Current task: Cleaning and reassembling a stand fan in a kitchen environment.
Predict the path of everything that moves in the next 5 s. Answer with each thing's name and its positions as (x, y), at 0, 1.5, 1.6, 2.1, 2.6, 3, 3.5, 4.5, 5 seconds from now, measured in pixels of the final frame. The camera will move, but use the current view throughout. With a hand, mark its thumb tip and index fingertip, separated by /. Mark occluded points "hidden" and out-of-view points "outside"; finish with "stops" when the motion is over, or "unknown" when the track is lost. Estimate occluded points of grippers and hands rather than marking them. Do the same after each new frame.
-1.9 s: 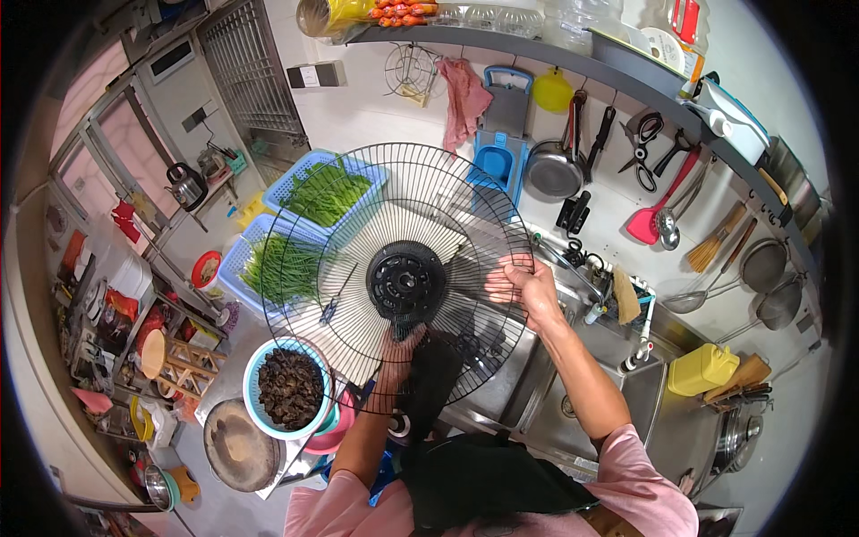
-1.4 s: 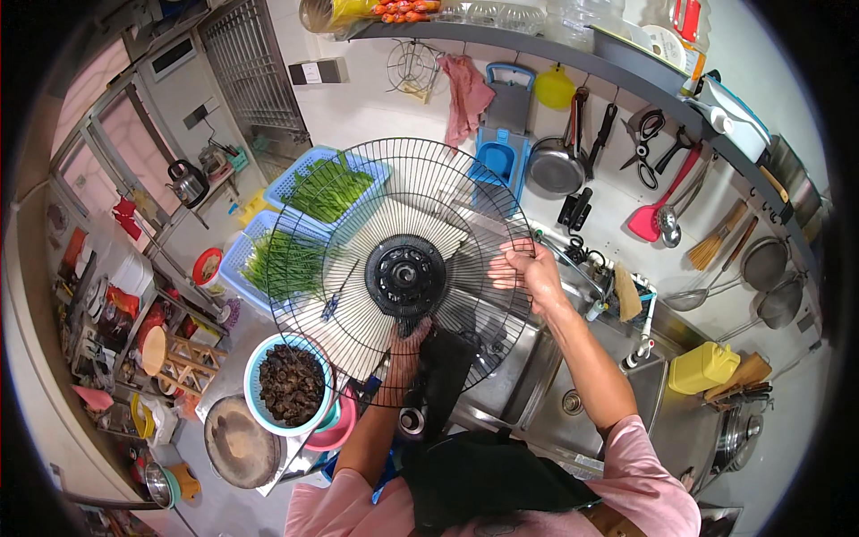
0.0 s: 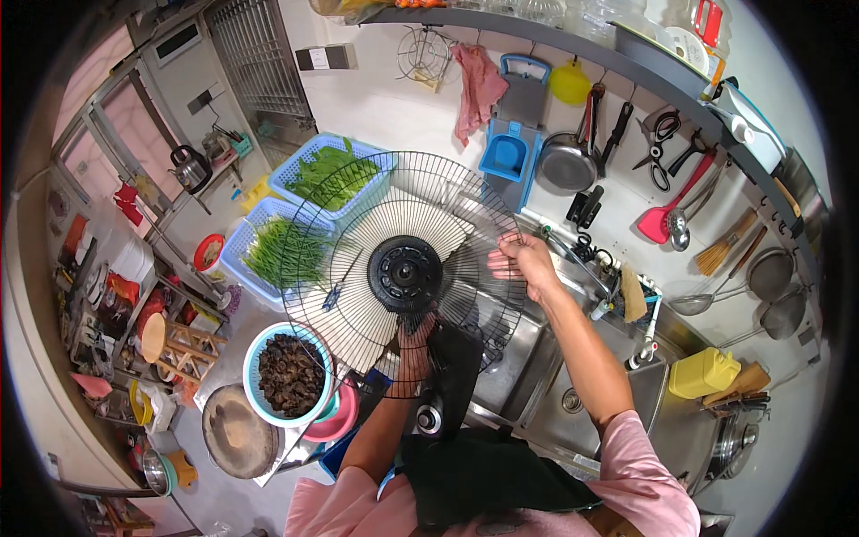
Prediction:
black fan motor body: (404, 274) (383, 293) (378, 301) (373, 361) (375, 357) (396, 347) (403, 337) (397, 340) (380, 353)
black wire fan grille: (404, 273) (387, 291) (384, 298) (382, 352) (381, 349) (396, 342) (403, 333) (398, 337) (379, 350)
translucent gray fan blade: (479, 341) (479, 341) (479, 341) (478, 347) (461, 360) (464, 360) (464, 357) (466, 360) (443, 368)
left hand: (425, 314)/(430, 305) (406, 334)/(406, 324) (402, 343)/(403, 332) (402, 392)/(403, 388) (394, 385)/(397, 378) (408, 396)/(406, 381) (406, 373)/(413, 367) (404, 394)/(413, 379) (389, 403)/(396, 388)
right hand: (504, 242)/(501, 244) (518, 294)/(511, 295) (512, 326)/(507, 326) (500, 363)/(501, 359) (495, 378)/(503, 374) (498, 370)/(504, 369) (502, 368)/(503, 372) (491, 379)/(495, 378) (475, 379)/(480, 379)

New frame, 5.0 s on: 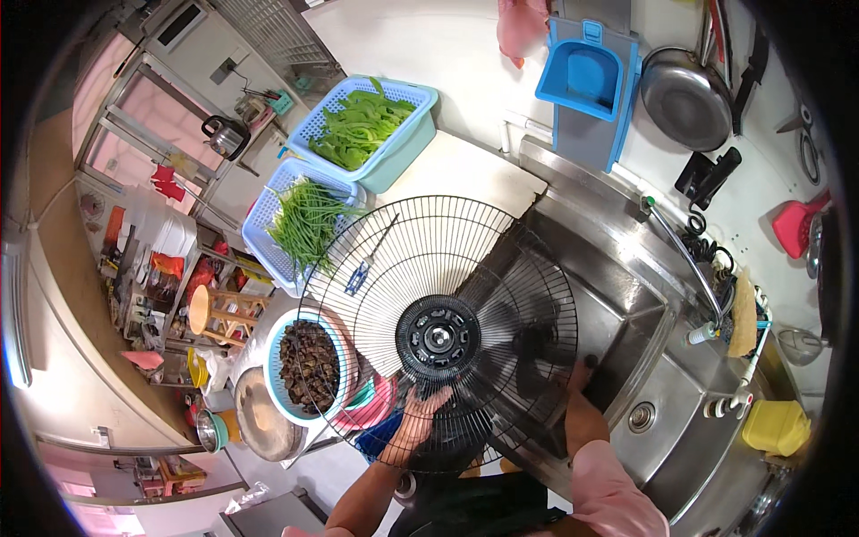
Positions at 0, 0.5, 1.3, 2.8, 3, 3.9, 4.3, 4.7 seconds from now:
black fan motor body: (438, 338) (459, 329) (448, 330) (528, 302) (527, 306) (527, 301) (537, 299) (529, 301)
black wire fan grille: (438, 334) (457, 326) (446, 328) (542, 296) stops
translucent gray fan blade: (533, 344) (560, 336) (552, 340) hidden hidden hidden hidden hidden
left hand: (437, 402)/(449, 385) (460, 393)/(462, 378) (446, 386)/(455, 377) (524, 383)/(547, 361) (536, 382)/(544, 359) (523, 376)/(540, 356) (530, 380)/(548, 355) (532, 377)/(548, 358)
right hand: (566, 363)/(572, 361) (580, 380)/(594, 373) (568, 384)/(582, 376) (518, 342)/(524, 287) (528, 343)/(524, 289) (526, 360)/(548, 310) (509, 345)/(536, 305) (524, 342)/(544, 288)

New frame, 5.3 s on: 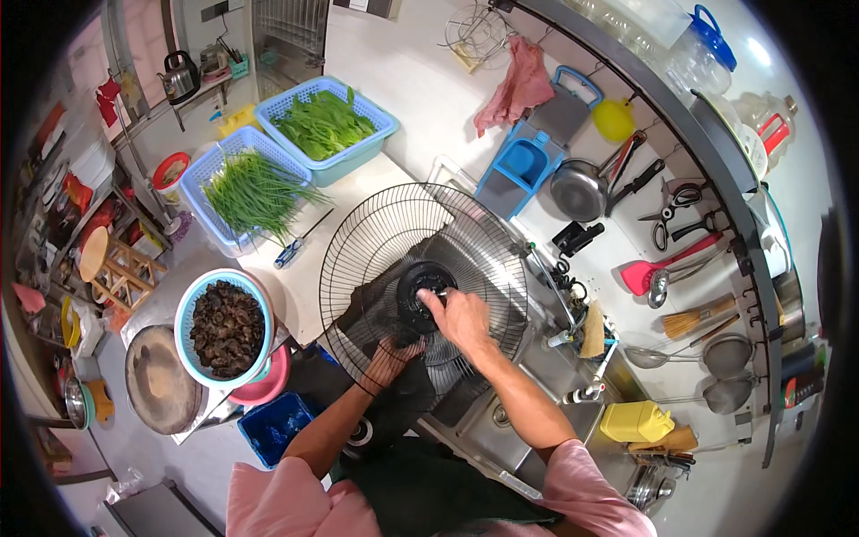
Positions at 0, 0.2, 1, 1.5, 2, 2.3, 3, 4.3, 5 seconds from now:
black fan motor body: (413, 298) (407, 298) (414, 297) (403, 299) (394, 298) (390, 300) (378, 286) (347, 295) (305, 314)
black wire fan grille: (424, 295) (416, 293) (426, 291) (411, 295) (426, 298) (419, 297) (435, 298) (347, 294) (311, 314)
black plastic locking nut: (432, 295) (422, 297) (432, 295) (417, 298) (428, 299) (420, 300) (432, 297) (346, 296) (302, 315)
left hand: (403, 355)/(418, 337) (393, 344)/(408, 333) (411, 346)/(419, 338) (413, 354)/(413, 341) (418, 347)/(408, 334) (416, 352)/(405, 337) (419, 352)/(404, 322) (337, 341)/(342, 331) (309, 377)/(313, 366)
right hand: (422, 306)/(444, 293) (425, 313)/(437, 286) (437, 312)/(449, 287) (431, 313)/(432, 284) (441, 317)/(444, 292) (435, 318)/(438, 292) (437, 309)/(448, 295) (503, 351)/(496, 356) (385, 364)/(398, 351)

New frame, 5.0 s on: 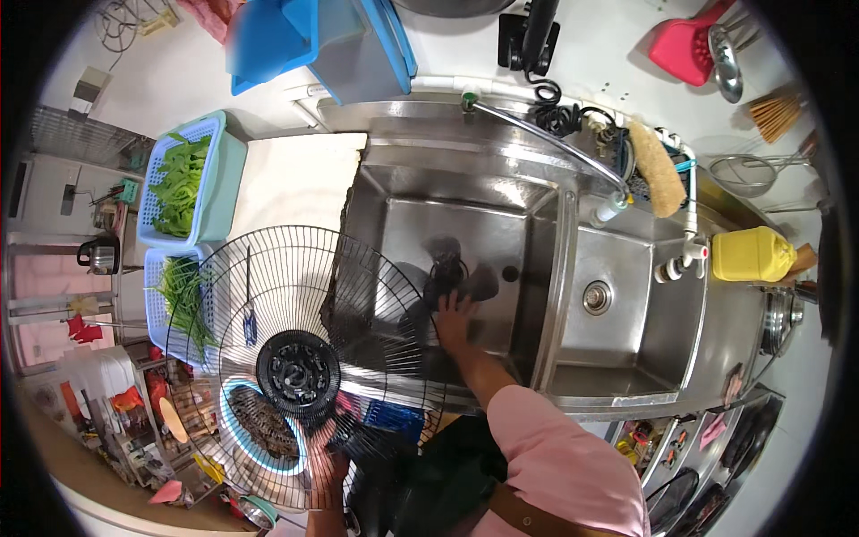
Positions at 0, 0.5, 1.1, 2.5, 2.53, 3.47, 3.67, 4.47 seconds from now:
black fan motor body: (298, 373) (305, 362) (324, 315) (340, 284) (331, 290) (357, 286) (358, 287) (315, 308)
black wire fan grille: (303, 368) (305, 357) (323, 312) (361, 262) (359, 264) (358, 269) (361, 274) (348, 274)
translucent gray fan blade: (447, 275) (473, 253) (589, 244) (405, 258) (392, 271) (356, 298) (357, 301) (364, 289)
black plastic locking nut: (297, 377) (303, 361) (324, 314) (370, 263) (370, 263) hidden hidden hidden
left hand: (343, 428)/(340, 416) (336, 424)/(342, 407) (353, 368)/(359, 356) (405, 332)/(393, 311) (405, 334)/(394, 313) (403, 363)/(404, 334) (409, 363)/(410, 338) (370, 345)/(366, 304)
right hand: (438, 319)/(443, 296) (472, 277)/(478, 266) (584, 293)/(579, 278) (451, 313)/(433, 319) (441, 323)/(424, 324) (373, 377)/(405, 362) (381, 373)/(411, 364) (405, 339)/(317, 259)

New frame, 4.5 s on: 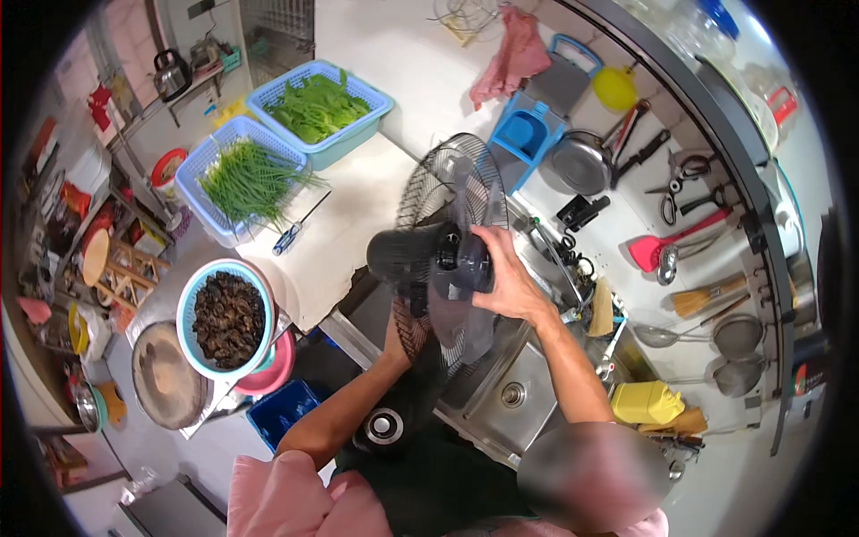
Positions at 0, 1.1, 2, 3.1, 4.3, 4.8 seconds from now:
black fan motor body: (405, 256) (450, 245) (429, 250) (435, 250) (435, 246) (428, 244)
black wire fan grille: (446, 252) (541, 275) (522, 273) (531, 274) stops
translucent gray fan blade: (467, 260) (566, 256) (548, 256) (549, 260) (556, 257) (546, 257)
left hand: (430, 296)/(432, 277) (457, 318)/(426, 290) (451, 326)/(417, 295) (454, 326)/(419, 295) (450, 324)/(418, 287) (445, 320)/(410, 283)
right hand: (473, 295)/(477, 229) (516, 333)/(530, 290) (518, 292)/(530, 267) (514, 291)/(514, 278) (526, 281)/(526, 271) (521, 280)/(522, 271)

